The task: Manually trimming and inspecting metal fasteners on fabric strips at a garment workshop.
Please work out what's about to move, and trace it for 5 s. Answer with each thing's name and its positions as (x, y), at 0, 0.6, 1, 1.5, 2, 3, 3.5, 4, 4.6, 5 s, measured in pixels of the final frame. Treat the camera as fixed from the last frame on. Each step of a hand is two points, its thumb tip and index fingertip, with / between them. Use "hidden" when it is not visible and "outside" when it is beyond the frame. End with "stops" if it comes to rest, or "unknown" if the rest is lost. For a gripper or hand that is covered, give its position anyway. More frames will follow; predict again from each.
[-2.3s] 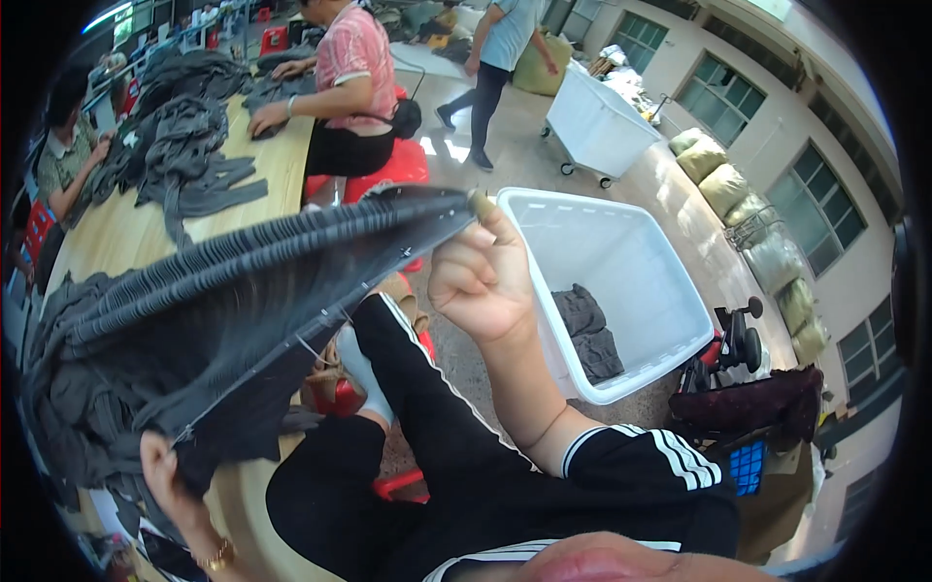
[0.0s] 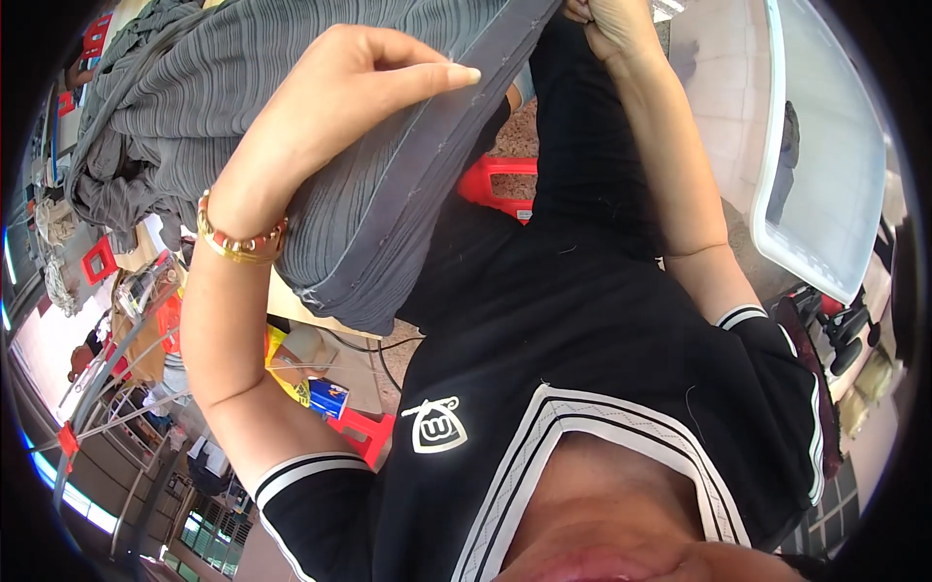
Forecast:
gray ribbed garment with metal hooks: (291, 131) (369, 182) (372, 170) (436, 122) (433, 134) (435, 118) (430, 132) (435, 117) stops
left hand: (455, 69)/(433, 84) (171, 99)/(201, 118) (294, 283)/(290, 271) (328, 281)/(313, 276) (199, 345)/(193, 327) (352, 272)/(328, 273) (267, 296)/(258, 299) (345, 265)/(325, 266) (347, 269)/(332, 265) (307, 274)/(297, 276)

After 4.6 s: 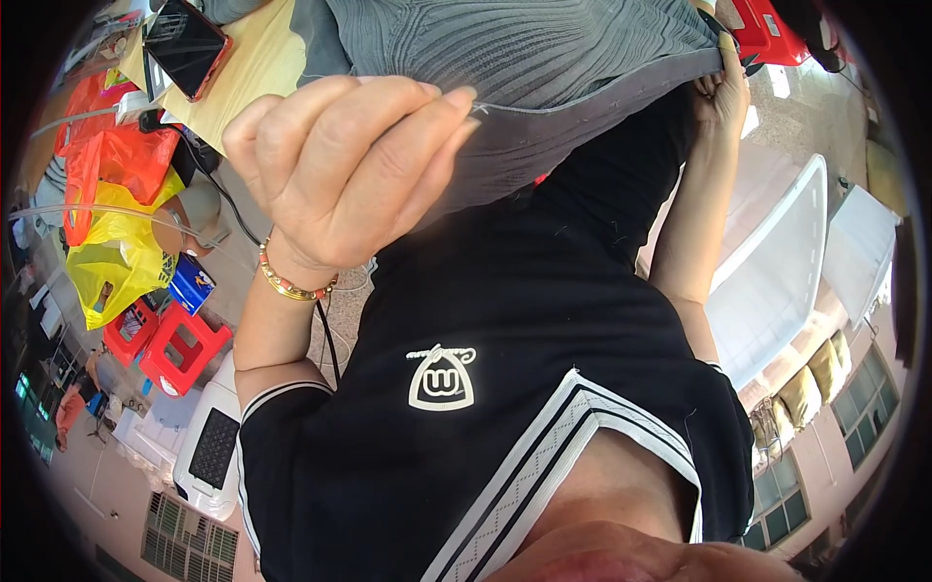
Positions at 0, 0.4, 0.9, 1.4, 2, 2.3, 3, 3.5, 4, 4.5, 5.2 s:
gray ribbed garment with metal hooks: (517, 58) (512, 62) (505, 59) outside (510, 72) (461, 91) outside (437, 70) (420, 72) (410, 70) (453, 81)
metal thread snips: (718, 32) (718, 28) (715, 28) (785, 98) (754, 102) (760, 90) (667, 150) (489, 170) (428, 158) (408, 161) (644, 132)
left hand: (433, 121)/(453, 99) (382, 88)/(384, 77) (298, 71)/(322, 48) (279, 117)/(279, 105) (404, 208)/(417, 211) (394, 198)/(382, 188) (423, 170)/(408, 156) (372, 163)/(368, 156) (370, 162)/(360, 157) (370, 163)/(357, 160) (455, 172)/(434, 130)
right hand: (726, 38)/(727, 67) (722, 41)/(722, 60) (727, 42)/(723, 55) (785, 81)/(771, 101) (746, 88)/(737, 80) (740, 79)/(729, 61) (607, 138)/(622, 70) (497, 183)/(467, 128) (475, 172)/(435, 131) (468, 178)/(422, 144) (607, 140)/(633, 82)

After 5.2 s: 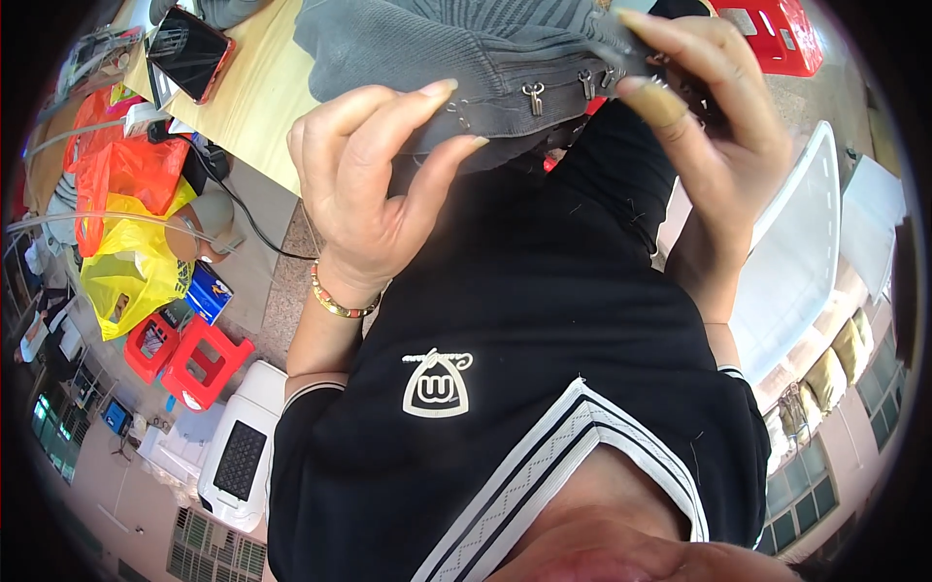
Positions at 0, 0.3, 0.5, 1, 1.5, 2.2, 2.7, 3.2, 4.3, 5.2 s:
gray ribbed garment with metal hooks: (459, 51) (458, 40) (449, 38) (446, 43) (443, 43) (459, 29) (461, 36) (481, 42) (482, 21) outside
metal thread snips: (652, 76) (620, 89) (618, 94) (535, 112) (523, 93) (596, 99) (587, 113) (648, 55) hidden (596, 24)
left hand: (468, 139)/(443, 91) (477, 121)/(478, 76) (458, 110)/(467, 87) (417, 103)/(412, 89) (437, 115)/(419, 94) (461, 108)/(455, 95) (489, 133)/(485, 123) (399, 62)/(364, 26) (250, 18)/(237, 11) (424, 24)/outside
right hand: (617, 89)/(633, 27) (601, 121)/(610, 54) (599, 126)/(607, 55) (550, 142)/(521, 65) (555, 131)/(540, 61) (575, 111)/(571, 35) (580, 136)/(577, 65) (598, 52)/outside outside (583, 54)/outside

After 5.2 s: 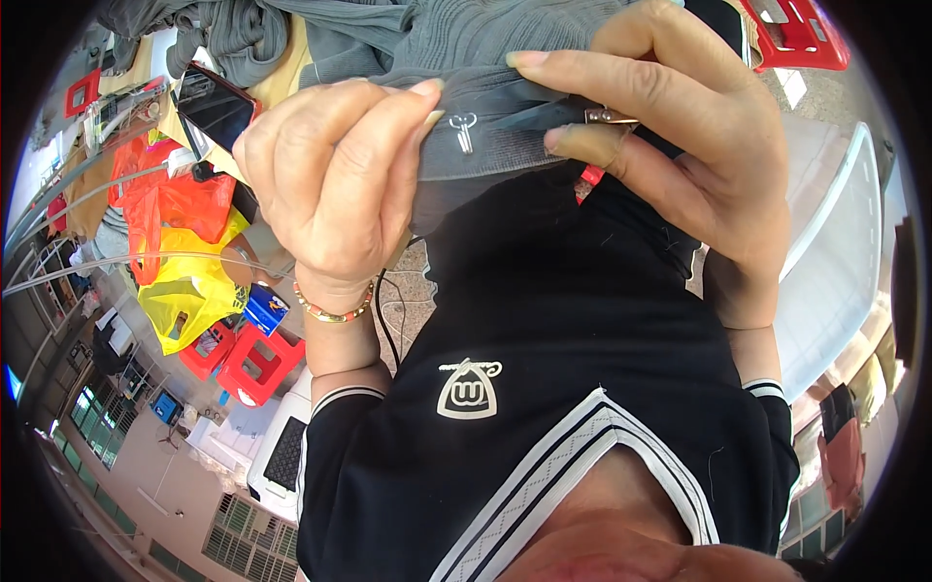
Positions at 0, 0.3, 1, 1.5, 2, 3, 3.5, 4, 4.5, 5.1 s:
gray ribbed garment with metal hooks: (459, 51) (451, 50) (445, 53) (466, 43) (466, 31) (458, 48) (455, 36) (440, 38) outside outside
metal thread snips: (582, 113) (550, 116) (509, 120) (637, 90) (610, 117) (653, 91) (622, 91) (585, 102) (624, 123) (648, 137)
left hand: (421, 115)/(427, 89) (418, 117)/(420, 99) (420, 129)/(412, 111) (468, 140)/(469, 94) (470, 112)/(489, 69) (386, 123)/(384, 93) (460, 115)/(463, 73) (441, 98)/(439, 79) (475, 73)/(460, 56) unknown
right hand: (574, 144)/(532, 56) (557, 144)/(528, 70) (534, 114)/(561, 75) (632, 126)/(621, 39) (610, 145)/(593, 66) (631, 117)/(630, 58) (614, 123)/(600, 44) (588, 137)/(567, 53) (549, 139)/(539, 101) (644, 157)/(637, 123)

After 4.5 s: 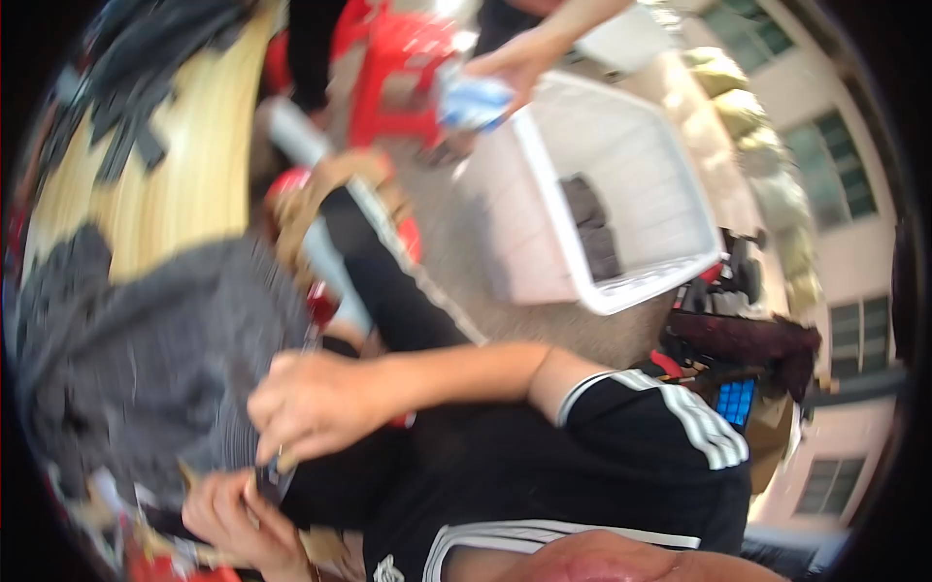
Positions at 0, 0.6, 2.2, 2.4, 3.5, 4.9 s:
gray ribbed garment with metal hooks: (175, 356) (169, 378) stops
metal thread snips: (322, 413) (362, 375) (389, 277) (382, 278) (353, 323) hidden
small blue and white carton: (475, 100) (475, 100) hidden outside hidden hidden
left hand: (244, 480)/(237, 474) (314, 395)/(282, 315) (96, 538)/(77, 481) outside (250, 547)/(237, 541) outside/(199, 576)
right hand: (298, 465)/(278, 455) (370, 390)/(352, 374) (394, 282)/(374, 278) (385, 271)/(366, 271) (360, 332)/(346, 324) (645, 276)/(661, 267)

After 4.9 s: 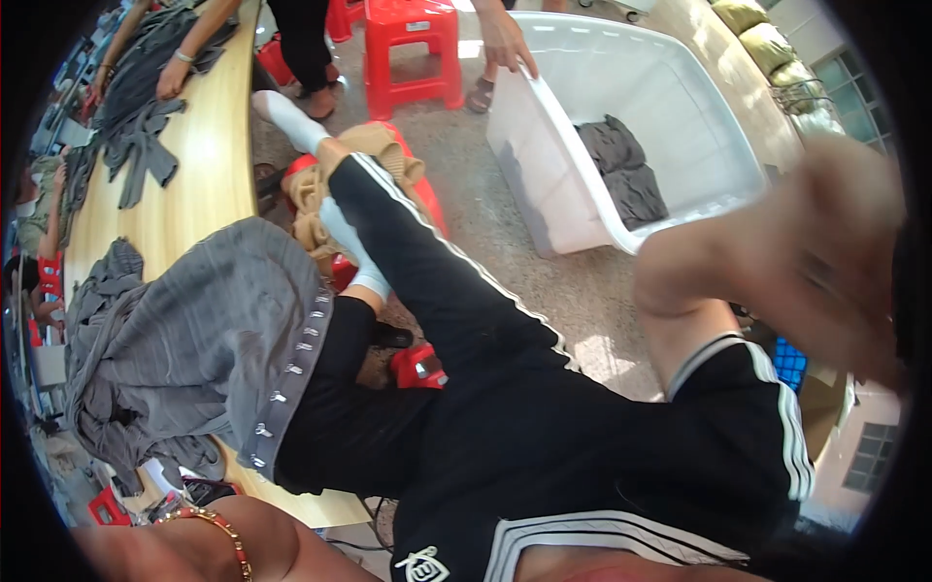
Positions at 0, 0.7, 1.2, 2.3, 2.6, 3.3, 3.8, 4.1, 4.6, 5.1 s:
gray ribbed garment with metal hooks: (204, 342) (204, 342) (204, 342) (204, 342) (204, 342) (204, 342) (204, 342) (204, 342) (226, 368) (220, 355)
metal thread snips: hidden hidden hidden hidden hidden hidden (565, 133) (366, 298) (356, 332) (323, 346)
left hand: (208, 531)/(204, 517) outside outside (166, 455)/(129, 363) (169, 363)/(147, 261) (146, 417)/(136, 351) (243, 446)/(239, 429) (267, 449)/(260, 438) (298, 423)/(276, 405) (271, 402)/(267, 398)
right hand: (655, 201)/(676, 189) (570, 111)/(590, 89) (761, 204)/(765, 183) (895, 281)/(888, 257) unknown

